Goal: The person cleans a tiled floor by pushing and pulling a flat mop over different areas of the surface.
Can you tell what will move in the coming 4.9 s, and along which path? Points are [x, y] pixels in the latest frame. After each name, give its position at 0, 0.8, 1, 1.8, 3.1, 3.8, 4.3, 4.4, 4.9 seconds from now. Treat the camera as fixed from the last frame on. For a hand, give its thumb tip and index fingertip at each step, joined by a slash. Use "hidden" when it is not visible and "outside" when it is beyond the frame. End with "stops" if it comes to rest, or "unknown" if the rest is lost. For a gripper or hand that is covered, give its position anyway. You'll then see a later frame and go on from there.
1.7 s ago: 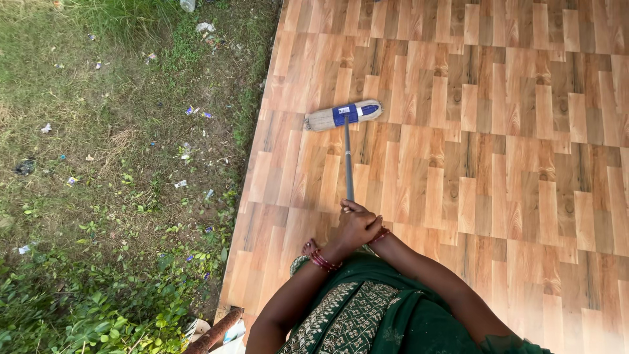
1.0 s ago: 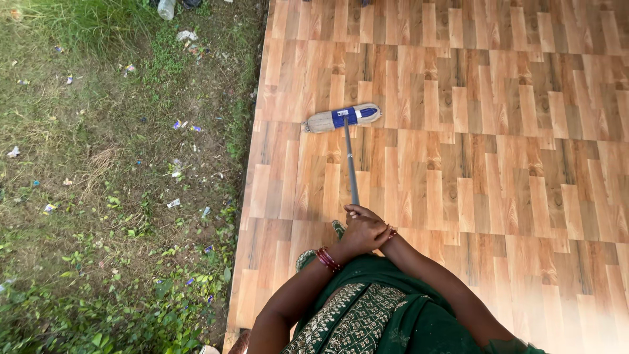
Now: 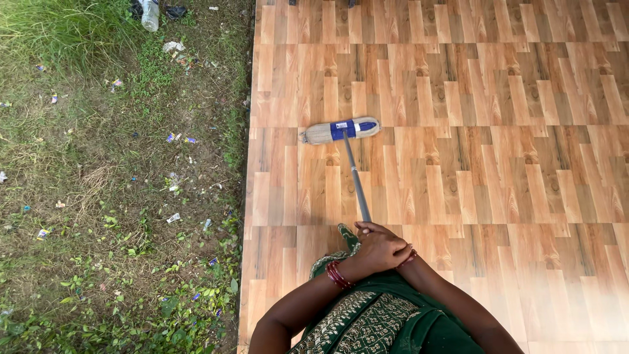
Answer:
flat mop with blue and grey head and grey handle: [345, 135] [371, 118] [376, 117] [378, 92] [363, 63] [354, 60] [354, 59] [352, 61] [352, 52]
left hand: [410, 249]/[400, 251] [448, 200]/[438, 196] [455, 226]/[447, 215] [431, 192]/[431, 182] [410, 148]/[407, 145] [397, 133]/[398, 127] [404, 147]/[389, 150] [400, 154]/[387, 157] [383, 160]/[367, 162]
right hand: [366, 225]/[356, 224] [393, 201]/[387, 193] [410, 207]/[400, 205] [388, 195]/[385, 198] [377, 156]/[366, 154] [371, 147]/[359, 149] [377, 143]/[365, 145] [373, 144]/[361, 145] [348, 141]/[359, 141]

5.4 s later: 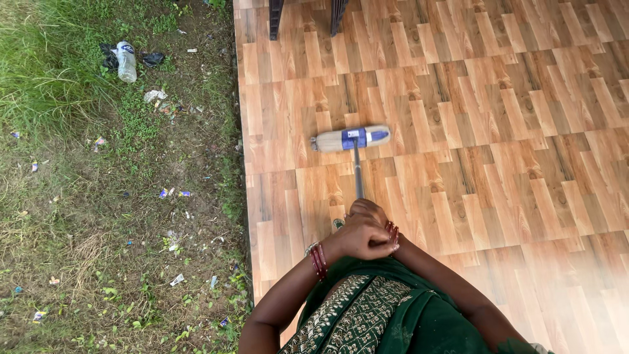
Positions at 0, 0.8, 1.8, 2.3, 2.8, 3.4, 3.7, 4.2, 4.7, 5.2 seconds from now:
flat mop with blue and grey head and grey handle: [355, 143] [368, 121] [382, 109] [408, 66] [425, 66] [447, 102] [438, 142] [444, 221] [461, 268] outside
left hand: [392, 248]/[368, 248] [380, 231]/[367, 235] [398, 232]/[377, 231] [418, 140]/[403, 148] [434, 138]/[420, 144] [429, 183]/[416, 185] [411, 220]/[397, 220] [400, 316]/[392, 307] [393, 336]/[375, 324] outside
right hand: [356, 219]/[365, 221] [344, 212]/[353, 214] [356, 206]/[361, 204] [372, 143]/[379, 143] [386, 141]/[392, 140] [379, 176]/[386, 174] [364, 211]/[371, 205] [363, 276]/[368, 272] [359, 283]/[369, 285] outside

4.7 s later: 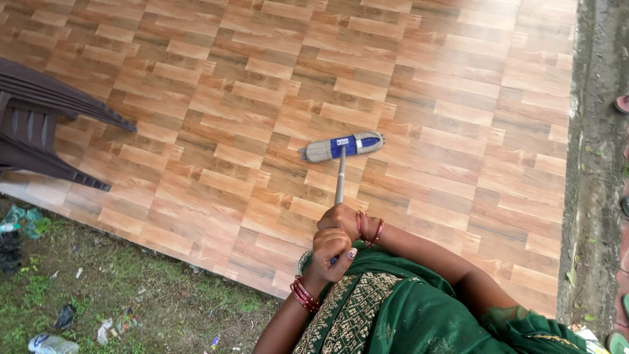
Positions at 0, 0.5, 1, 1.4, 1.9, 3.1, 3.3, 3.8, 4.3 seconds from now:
flat mop with blue and grey head and grey handle: [343, 150] [415, 176] [452, 179] [435, 157] [430, 145] [436, 131] [447, 161] [442, 159] [444, 124]
left hand: [355, 248]/[343, 256] [468, 302]/[442, 304] outside/[467, 344] [452, 317]/[433, 313] [457, 287]/[439, 290] [450, 262]/[437, 264] [473, 301]/[449, 297] [486, 330]/[456, 315] [453, 241]/[443, 242]
right hand: [327, 239]/[333, 231] [389, 262]/[400, 260] [415, 288]/[433, 290] [394, 266]/[407, 268] [401, 259]/[404, 256] [396, 236]/[405, 236] [410, 268]/[417, 262] [412, 269]/[415, 271] [398, 217]/[406, 216]

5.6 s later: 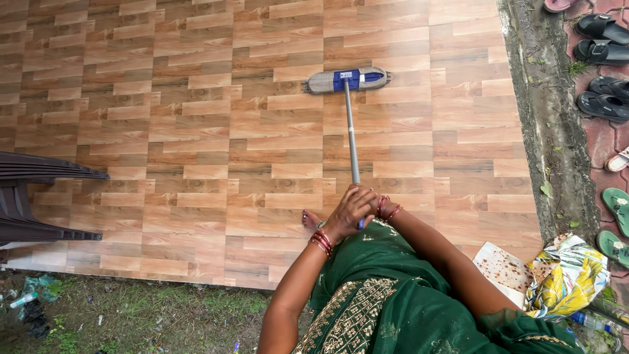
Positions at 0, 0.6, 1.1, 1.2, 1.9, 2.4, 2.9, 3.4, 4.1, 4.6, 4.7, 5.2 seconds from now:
flat mop with blue and grey head and grey handle: [347, 86] [357, 114] [354, 79] [355, 73] [362, 109] [355, 75] [360, 95] [359, 109] [368, 92] [406, 111] [407, 104] [412, 70]
left hand: [373, 215]/[371, 205] [398, 230]/[386, 228] [388, 206]/[387, 200] [388, 197]/[385, 192] [396, 234]/[383, 235] [378, 211]/[376, 209] [400, 228]/[387, 225] [394, 244]/[384, 244] [409, 225]/[404, 221] [425, 245]/[415, 243] [419, 235]/[409, 233] [397, 213]/[398, 208]
right hand: [347, 204]/[347, 199] [363, 226]/[362, 218] [362, 199]/[360, 191] [360, 191]/[359, 183] [361, 207]/[359, 202] [364, 189]/[357, 181] [364, 201]/[368, 197] [357, 218]/[366, 218] [376, 198]/[381, 196] [382, 209]/[394, 211] [379, 202]/[390, 204] [374, 186]/[378, 184]

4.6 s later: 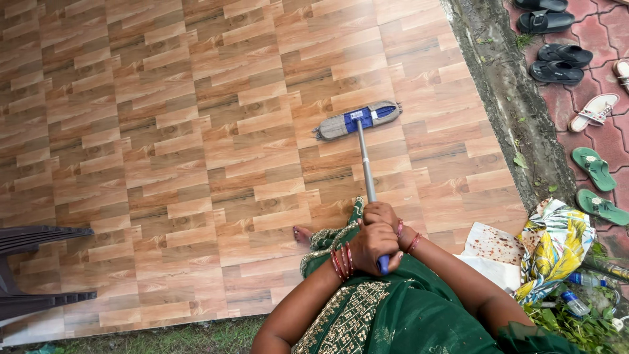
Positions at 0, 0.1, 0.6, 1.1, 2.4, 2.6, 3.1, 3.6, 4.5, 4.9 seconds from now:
flat mop with blue and grey head and grey handle: [359, 124] [359, 117] [360, 82] [377, 126] [384, 125] [383, 118] [382, 81] [391, 122] [394, 84] [395, 116]
left hand: [398, 253]/[389, 253] [392, 243]/[382, 243] [373, 221]/[373, 217] [393, 250]/[382, 250] [407, 258]/[395, 256] [404, 253]/[394, 253] [383, 222]/[386, 219] [401, 253]/[389, 250] [392, 221]/[390, 219] [407, 256]/[399, 255]
right hand: [359, 220]/[369, 220] [355, 213]/[365, 213] [349, 197]/[352, 194] [356, 220]/[364, 217] [361, 220]/[377, 221] [364, 219]/[377, 218] [365, 198]/[366, 194] [364, 221]/[370, 217] [366, 194]/[370, 192] [368, 218]/[380, 219]

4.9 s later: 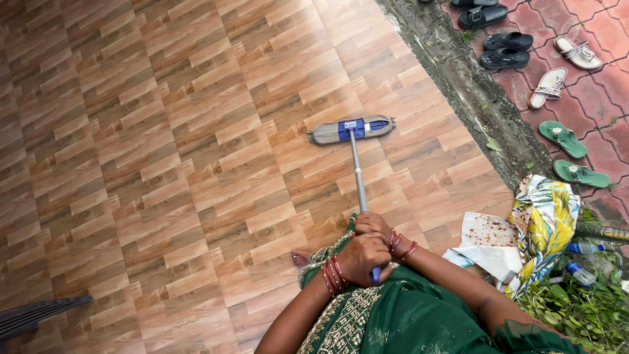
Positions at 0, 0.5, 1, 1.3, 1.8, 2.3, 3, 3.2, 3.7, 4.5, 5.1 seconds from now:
flat mop with blue and grey head and grey handle: [352, 134] [347, 104] [352, 112] [355, 136] [352, 108] [360, 111] [380, 109] [378, 90] [382, 117] [381, 87] [365, 127]
left hand: [388, 265]/[380, 266] [375, 244]/[378, 239] [375, 240]/[371, 241] [387, 264]/[377, 263] [369, 234]/[365, 233] [390, 245]/[388, 243] [395, 228]/[390, 227] [383, 212]/[384, 211] [394, 250]/[392, 250] [388, 214]/[393, 213] [380, 261]/[380, 260]
right hand: [350, 234]/[362, 233] [353, 218]/[356, 215] [348, 217]/[351, 213] [350, 232]/[361, 230] [345, 211]/[348, 207] [364, 217]/[367, 213] [365, 199]/[373, 199] [362, 190]/[367, 188] [367, 219]/[375, 217] [371, 192]/[374, 189] [350, 227]/[361, 226]

